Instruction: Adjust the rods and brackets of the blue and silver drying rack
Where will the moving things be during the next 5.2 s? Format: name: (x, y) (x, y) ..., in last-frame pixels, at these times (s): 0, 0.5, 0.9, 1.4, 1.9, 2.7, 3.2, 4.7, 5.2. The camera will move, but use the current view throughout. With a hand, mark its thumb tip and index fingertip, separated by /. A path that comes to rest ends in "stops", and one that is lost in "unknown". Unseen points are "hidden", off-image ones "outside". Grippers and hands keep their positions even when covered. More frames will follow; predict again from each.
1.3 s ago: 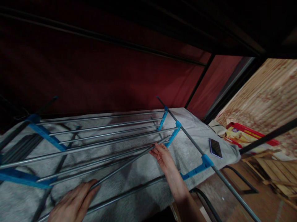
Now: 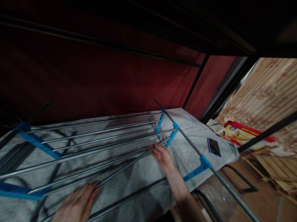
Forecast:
silver metal rod: (116, 173) (116, 173) (114, 172) (102, 173) (116, 170) (122, 167) (120, 167) (102, 171) (100, 170)
left hand: (98, 196)/(100, 184) (100, 193)/(103, 181) (100, 191)/(102, 179) (98, 181)/(100, 171) (98, 180)/(102, 174) (104, 180)/(104, 177) (105, 176)/(106, 173) (98, 178)/(99, 170) (98, 176)/(99, 168)
right hand: (156, 145)/(156, 145) (156, 145)/(157, 146) (157, 145)/(158, 146) (157, 144)/(158, 144) (157, 146)/(160, 146) (162, 152)/(163, 150) unknown

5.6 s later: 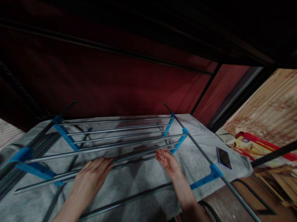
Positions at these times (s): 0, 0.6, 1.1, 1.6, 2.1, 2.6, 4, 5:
silver metal rod: (111, 167) (111, 168) (112, 167) (113, 166) (116, 161) (124, 161) (126, 162) (114, 163)
left hand: (112, 167)/(113, 161) (109, 174)/(111, 166) (110, 174)/(110, 165) (112, 171)/(112, 164) (111, 168)/(113, 161) (108, 168)/(111, 165) (110, 168)/(115, 164) (108, 168)/(111, 162)

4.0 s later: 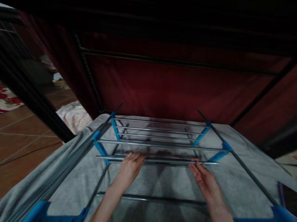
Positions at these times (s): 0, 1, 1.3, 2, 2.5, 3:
silver metal rod: (156, 160) (147, 157) (147, 158) (145, 154) (151, 157) (153, 158)
left hand: (143, 161)/(146, 159) (142, 160)/(144, 156) (142, 162)/(143, 157) (143, 156)/(145, 152) (143, 155)/(145, 155) (129, 161)/(133, 155)
right hand: (198, 164)/(199, 164) (196, 157)/(197, 159) (196, 156)/(198, 159) (197, 156)/(196, 156) (181, 164)/(179, 156) (182, 161)/(173, 153)

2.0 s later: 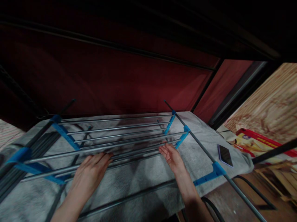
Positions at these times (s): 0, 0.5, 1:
silver metal rod: (112, 158) (120, 160) (123, 159)
left hand: (110, 162)/(112, 156) (110, 161)/(113, 159) (89, 174)/(93, 166)
right hand: (165, 144)/(166, 145) (152, 156)/(150, 149) (154, 153)/(145, 148)

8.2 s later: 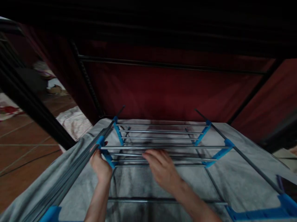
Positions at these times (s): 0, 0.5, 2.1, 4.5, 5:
left hand: (100, 149)/(106, 147) (104, 147)/(106, 143) (120, 165)/(114, 158) (119, 118)/(120, 122) (119, 118)/(120, 122)
right hand: (150, 163)/(141, 156) (148, 149)/(144, 144) (167, 165)/(161, 156) (140, 125)/(141, 128) (139, 126)/(140, 127)

